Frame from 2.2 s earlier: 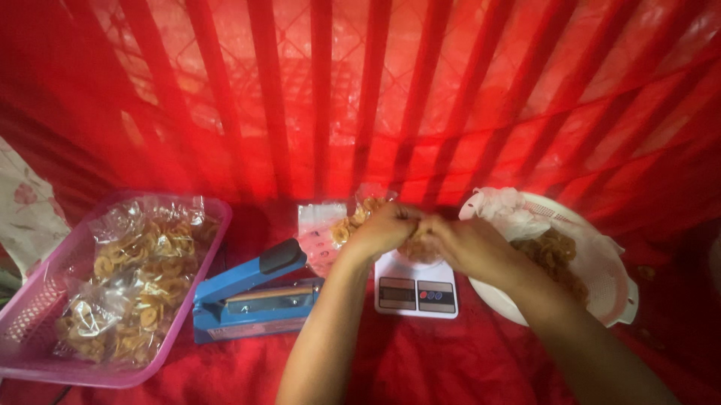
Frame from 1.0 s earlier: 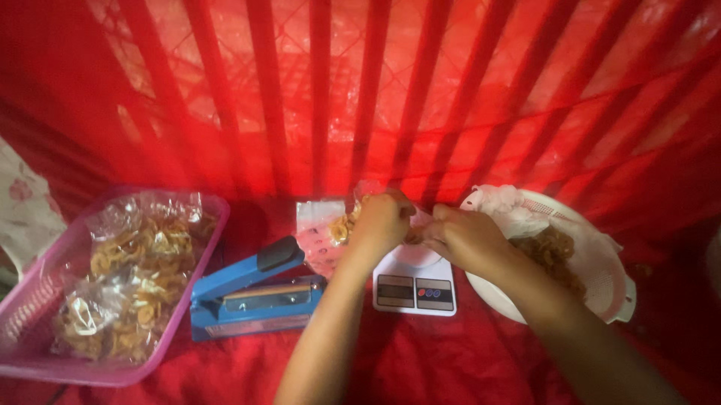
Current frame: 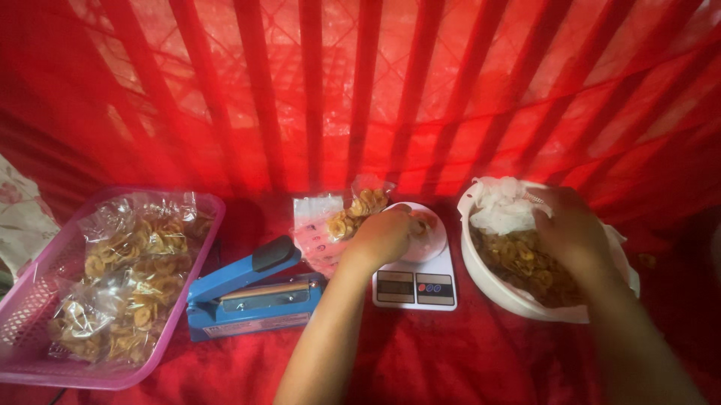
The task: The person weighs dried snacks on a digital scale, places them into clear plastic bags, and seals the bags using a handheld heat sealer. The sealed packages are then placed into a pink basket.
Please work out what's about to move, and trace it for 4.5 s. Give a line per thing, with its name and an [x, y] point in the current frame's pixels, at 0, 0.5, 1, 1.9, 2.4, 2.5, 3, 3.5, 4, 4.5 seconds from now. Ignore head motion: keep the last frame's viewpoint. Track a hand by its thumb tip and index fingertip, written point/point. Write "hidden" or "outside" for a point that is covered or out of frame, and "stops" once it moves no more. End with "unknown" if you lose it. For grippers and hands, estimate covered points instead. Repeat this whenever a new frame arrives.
small clear plastic bag of dried chips: [420, 225] [425, 234] [432, 236] [441, 229] [442, 235] [441, 236] [440, 232] [433, 218] [435, 219] [439, 222]
pinch of dried chips: hidden hidden hidden hidden [530, 226] [513, 213] hidden hidden hidden hidden
left hand: [409, 236]/[423, 232] [409, 239]/[422, 232] [423, 218]/[433, 213] [425, 218]/[441, 214] [427, 223]/[446, 216] [430, 224]/[450, 218] [426, 221]/[445, 214] [426, 221]/[435, 201] [426, 223]/[436, 198] [424, 223]/[443, 211]
right hand: [531, 204]/[529, 182] [563, 243]/[558, 239] [550, 239]/[547, 236] [536, 215]/[535, 209] [532, 224]/[527, 222] [520, 225]/[518, 219] [480, 225]/[478, 213] [530, 254]/[528, 252] [551, 241]/[545, 235] [542, 218]/[534, 211]

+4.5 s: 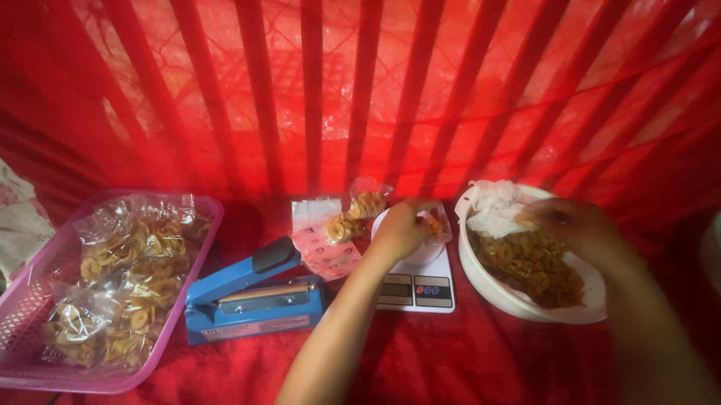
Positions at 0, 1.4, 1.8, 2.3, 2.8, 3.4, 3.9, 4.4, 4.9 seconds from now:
small clear plastic bag of dried chips: [435, 225] [419, 209] [416, 217] [412, 225] [419, 222] [417, 228] [419, 228] [412, 230] [409, 231]
left hand: [420, 225]/[439, 214] [405, 212]/[408, 201] [399, 217]/[400, 205] [391, 235]/[406, 238] [401, 229]/[419, 230] [401, 238]/[407, 236] [402, 242]/[406, 228] [391, 238]/[394, 234] [391, 246]/[393, 243]
right hand: [536, 221]/[528, 214] [438, 208]/[439, 204] [438, 209]/[434, 198] [448, 234]/[442, 227] [453, 236]/[438, 223] [433, 244]/[427, 234] [437, 248]/[431, 242] [436, 245]/[420, 229] [422, 247]/[416, 234]

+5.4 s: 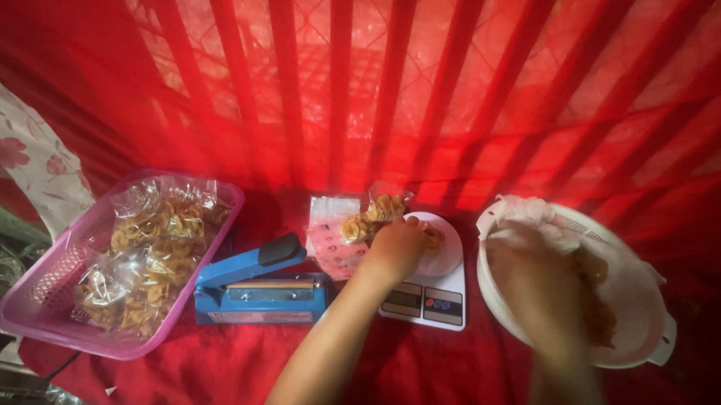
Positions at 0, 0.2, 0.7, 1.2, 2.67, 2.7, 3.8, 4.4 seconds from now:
small clear plastic bag of dried chips: [431, 240] [431, 236] [430, 247] [459, 223] [482, 224] [482, 224] [464, 220] [444, 212]
left hand: [411, 248]/[418, 234] [410, 245]/[412, 230] [420, 239]/[411, 231] [444, 212]/[453, 191] [452, 195]/[471, 201] [452, 195]/[472, 200] [453, 190]/[460, 196] [428, 179]/[443, 180]
right hand: [499, 257]/[495, 253] [443, 264]/[440, 246] [450, 255]/[454, 249] [497, 215]/[510, 185] [524, 208]/[513, 214] [528, 207]/[514, 213] [487, 210]/[485, 210] [473, 212]/[470, 211]

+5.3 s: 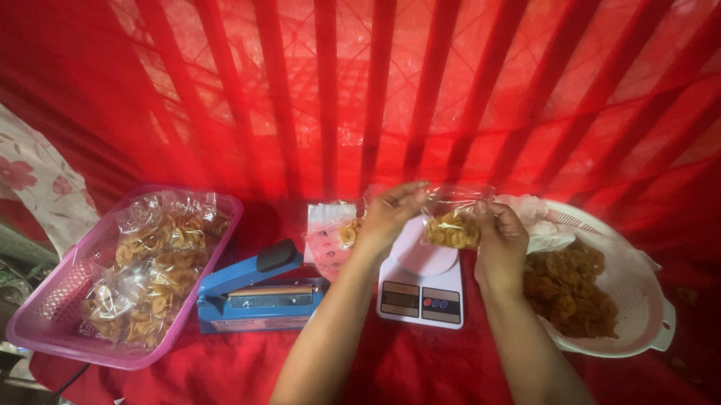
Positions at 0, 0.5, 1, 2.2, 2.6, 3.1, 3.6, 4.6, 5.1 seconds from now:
small clear plastic bag of dried chips: [454, 220] [445, 222] [445, 230] [394, 242] [244, 306] [248, 313] [246, 315] [239, 315] [240, 314]
left hand: [423, 196]/[427, 190] [427, 197]/[431, 202] [430, 202]/[435, 205] [333, 294]/[337, 276] [252, 333]/[250, 311] [257, 324]/[249, 305] [250, 321]/[243, 307] [257, 321]/[222, 309] [259, 320]/[225, 307]
right hand: [482, 207]/[477, 205] [488, 203]/[474, 202] [474, 213]/[467, 205] [394, 226]/[385, 224] [274, 307]/[254, 302] [285, 325]/[266, 316] [262, 315]/[236, 294] [258, 311]/[225, 297] [260, 312]/[226, 296]

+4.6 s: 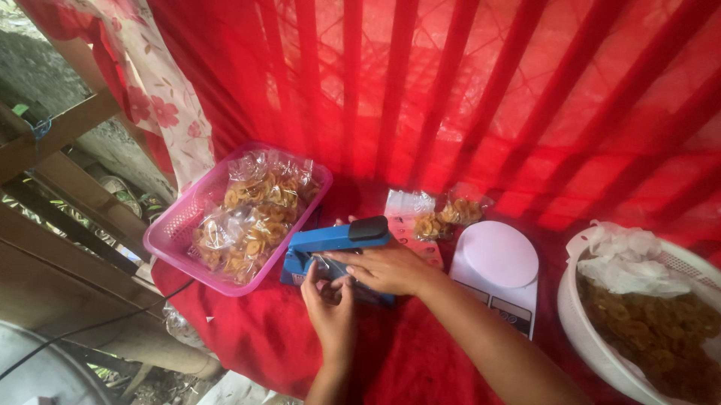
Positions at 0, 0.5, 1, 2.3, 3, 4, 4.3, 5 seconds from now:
small clear plastic bag of dried chips: [335, 270] [335, 270] [352, 268] [342, 271] [338, 267] [351, 253] stops
left hand: [348, 280]/[319, 261] [348, 279]/[323, 261] [350, 280]/[321, 261] [352, 278]/[325, 259] [354, 281]/[324, 259] [353, 280]/[324, 262] [341, 281]/[317, 268] [349, 277]/[334, 268]
right hand: [352, 271]/[327, 251] [354, 272]/[328, 250] [375, 275]/[355, 249] [367, 278]/[343, 256] [352, 269]/[327, 251] [383, 267]/[371, 248] stops

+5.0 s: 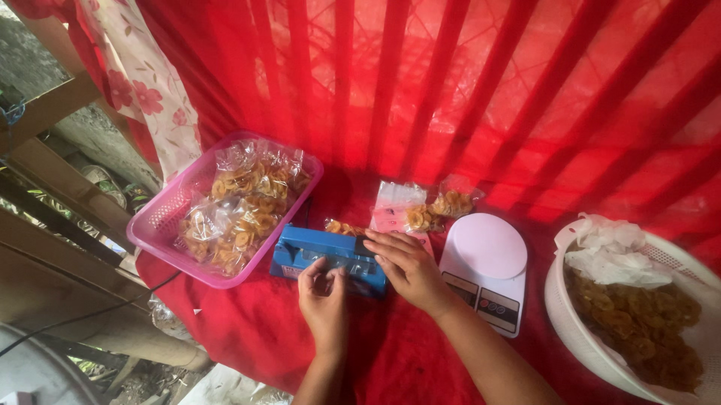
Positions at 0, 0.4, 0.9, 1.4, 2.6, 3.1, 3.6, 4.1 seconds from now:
left hand: [341, 270]/[325, 261] [342, 271]/[325, 261] [343, 270]/[325, 260] [343, 264]/[325, 253] [340, 267]/[315, 260] [330, 264]/[339, 270] [337, 262]/[345, 273] [342, 263]/[348, 272]
right hand: [378, 259]/[366, 243] [377, 260]/[366, 242] [379, 259]/[363, 242] [368, 236]/[352, 224] [375, 263]/[363, 243] stops

